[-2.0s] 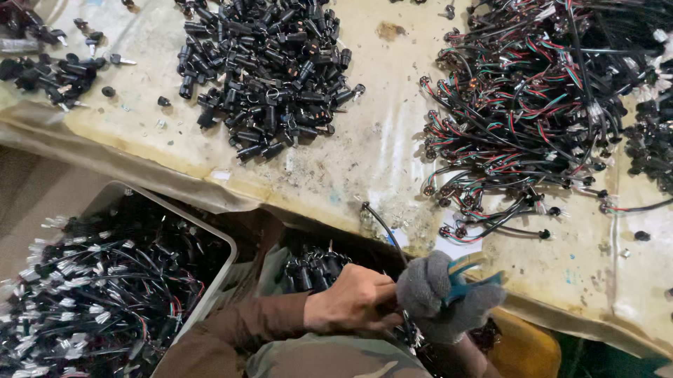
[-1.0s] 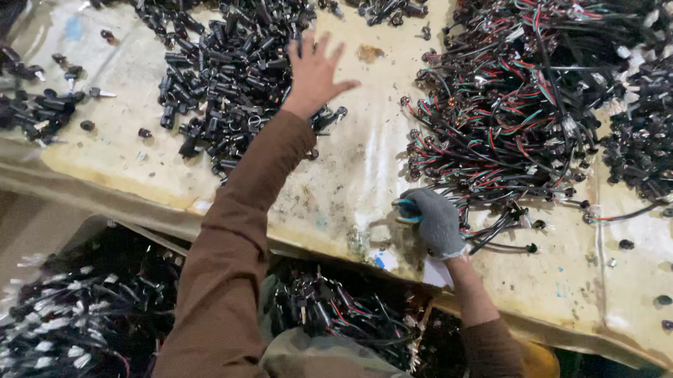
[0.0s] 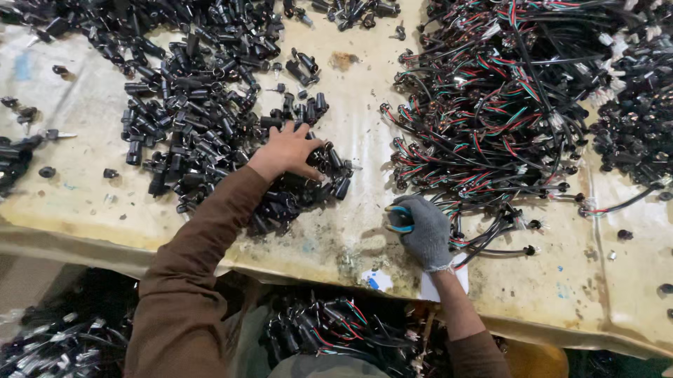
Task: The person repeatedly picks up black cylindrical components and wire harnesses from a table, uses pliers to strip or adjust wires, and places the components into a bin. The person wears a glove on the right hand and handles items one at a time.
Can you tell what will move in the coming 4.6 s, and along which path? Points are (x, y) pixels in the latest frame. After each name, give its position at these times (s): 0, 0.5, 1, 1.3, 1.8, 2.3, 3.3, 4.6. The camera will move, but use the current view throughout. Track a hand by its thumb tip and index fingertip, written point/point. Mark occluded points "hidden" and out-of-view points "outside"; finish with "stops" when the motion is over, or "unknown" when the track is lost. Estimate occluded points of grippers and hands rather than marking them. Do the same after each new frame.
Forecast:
blue-handled pliers: (399, 218) (397, 217) (401, 224) (398, 222) (405, 234) (400, 222) (532, 177) (386, 258)
bunch of black lock cylinders: (303, 152) (317, 172) hidden hidden hidden hidden hidden hidden
bunch of black lock cylinders: hidden hidden hidden (265, 8) (241, 54) (289, 118) (297, 120) hidden
left hand: (318, 181)/(321, 144) (341, 121)/(337, 110) (569, 143)/(600, 89) (409, 30)/outside (271, 61)/(252, 33) (294, 114)/(309, 115) (353, 189)/(373, 173) (361, 238)/(356, 221)
right hand: (391, 215)/(396, 208) (393, 214)/(398, 206) (393, 218)/(399, 208) (391, 219)/(398, 210) (389, 214)/(395, 205) (398, 216)/(400, 205) (487, 158)/(499, 163) (381, 270)/(390, 248)

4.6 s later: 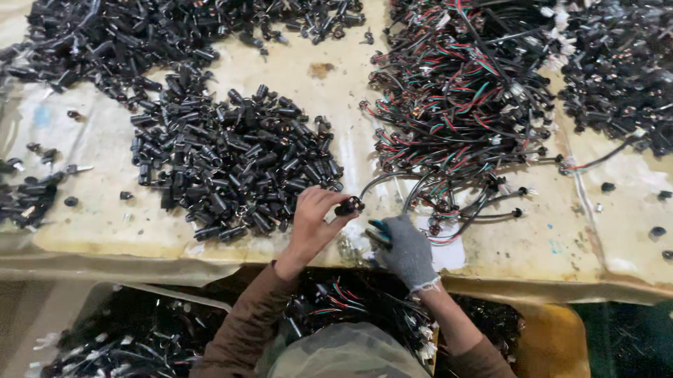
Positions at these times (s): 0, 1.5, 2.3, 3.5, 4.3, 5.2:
blue-handled pliers: (380, 234) (389, 293) (449, 298) (457, 198) (426, 254) (404, 328)
black wire harness: hidden (393, 246) (388, 270) hidden hidden hidden
black wire harness: (385, 177) (385, 177) (385, 177) (403, 199) (419, 225) (407, 228)
black lock cylinder: (348, 206) (358, 295) (385, 341) hidden hidden hidden
black lock cylinder: hidden hidden hidden hidden (348, 265) (370, 296)
left hand: (352, 216)/(345, 200) (370, 309)/(370, 283) (396, 355)/(397, 336) (335, 198)/(324, 186) (341, 254)/(357, 263) (375, 313)/(377, 296)
right hand: (377, 246)/(382, 225) (372, 281)/(379, 271) (442, 318)/(428, 318) (439, 195)/(418, 207) (400, 256)/(396, 251) (400, 314)/(386, 298)

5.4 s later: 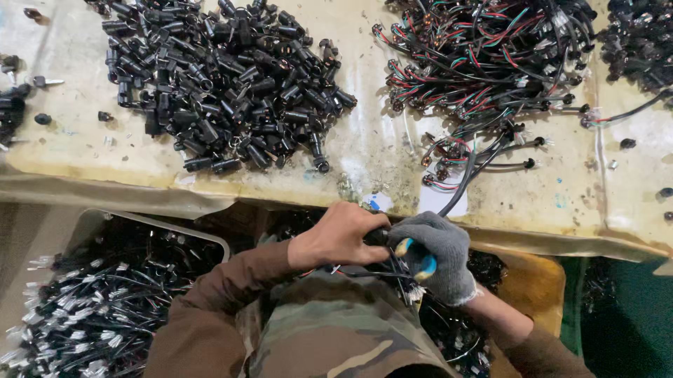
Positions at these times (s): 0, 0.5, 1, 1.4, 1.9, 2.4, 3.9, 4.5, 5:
blue-handled pliers: (414, 259) (390, 288) (454, 261) (434, 192) (645, 172) (618, 146) (445, 238) (427, 185) (508, 190)
black wire harness: (461, 191) (437, 219) (402, 201) (381, 289) (372, 292) stops
black lock cylinder: (376, 237) (375, 272) hidden hidden hidden hidden hidden hidden hidden
black lock cylinder: hidden hidden (343, 98) (343, 98) (343, 98) (343, 98) (343, 98) (342, 110) (340, 120)
left hand: (383, 251)/(380, 231) (379, 285)/(384, 268) (355, 249)/(373, 231) (322, 289)/(346, 261) (326, 287)/(342, 256) (325, 289)/(342, 258) (330, 210)/(337, 187) (345, 109)/(355, 97) (335, 126)/(334, 103)
right hand: (394, 248)/(395, 230) (381, 296)/(389, 271) (433, 231)/(439, 229) (426, 194)/(433, 184) (643, 178)/(647, 167) (612, 144)/(620, 139) (480, 219)/(451, 218) (436, 193)/(435, 177) (501, 171)/(500, 168)

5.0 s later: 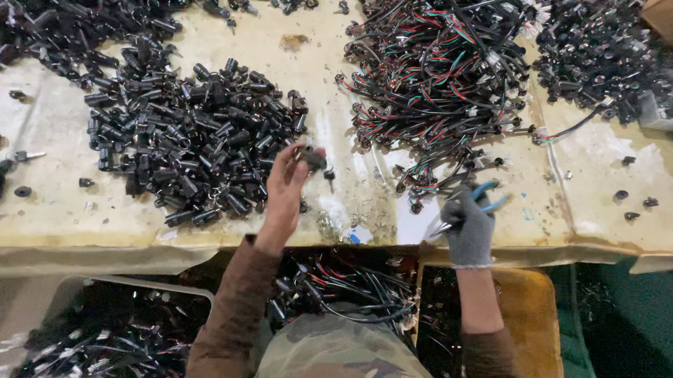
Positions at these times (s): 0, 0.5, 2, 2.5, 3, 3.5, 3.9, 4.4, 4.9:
blue-handled pliers: (471, 205) (353, 227) (423, 276) (400, 200) (348, 208) (391, 183) (365, 176) (354, 209) (332, 201)
black wire harness: hidden hidden (357, 245) (377, 312) hidden hidden hidden hidden hidden
black lock cylinder: (311, 159) (283, 251) (358, 320) hidden hidden hidden hidden hidden hidden
black lock cylinder: hidden (303, 158) (303, 158) (303, 158) (302, 182) (302, 207) (309, 270) (306, 267) (317, 272)
left hand: (306, 164)/(304, 145) (273, 245)/(286, 245) (375, 333)/(370, 315) (325, 326)/(345, 308) (320, 156)/(306, 146) (310, 217)/(310, 195) (314, 263)/(324, 269) (321, 270)/(324, 256) (320, 270)/(332, 271)
right hand: (463, 189)/(461, 186) (357, 231)/(358, 218) (418, 279)/(399, 296) (393, 199)/(394, 194) (350, 207)/(354, 199) (382, 182)/(389, 170) (363, 178)/(366, 169) (349, 192)/(344, 185) (343, 212)/(336, 192)

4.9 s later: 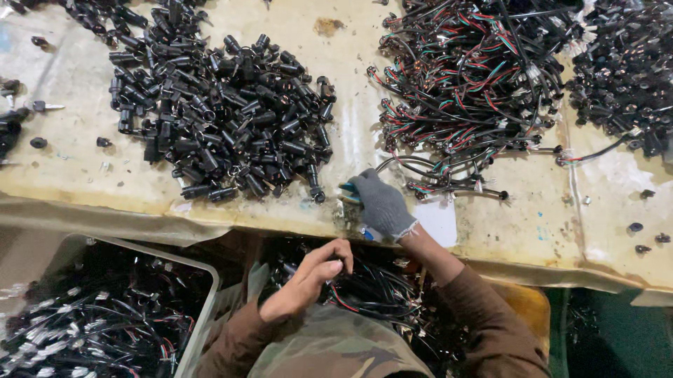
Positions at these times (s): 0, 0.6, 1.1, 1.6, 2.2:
blue-handled pliers: (350, 193) (386, 257) (460, 284) (429, 253) (457, 198)
black wire harness: (402, 160) (363, 207) (378, 237) (383, 229) hidden
black lock cylinder: (336, 264) (342, 270) (359, 288) (363, 293) hidden
black lock cylinder: hidden hidden hidden (318, 140) (315, 155)
left hand: (336, 261)/(346, 264) (357, 280)/(360, 262) (372, 292)/(369, 280) (375, 311)/(375, 293) (335, 156)/(324, 148)
right hand: (360, 206)/(356, 184) (360, 263)/(368, 249) (408, 274)/(417, 270) (405, 261)/(403, 264) (423, 188)/(424, 185)

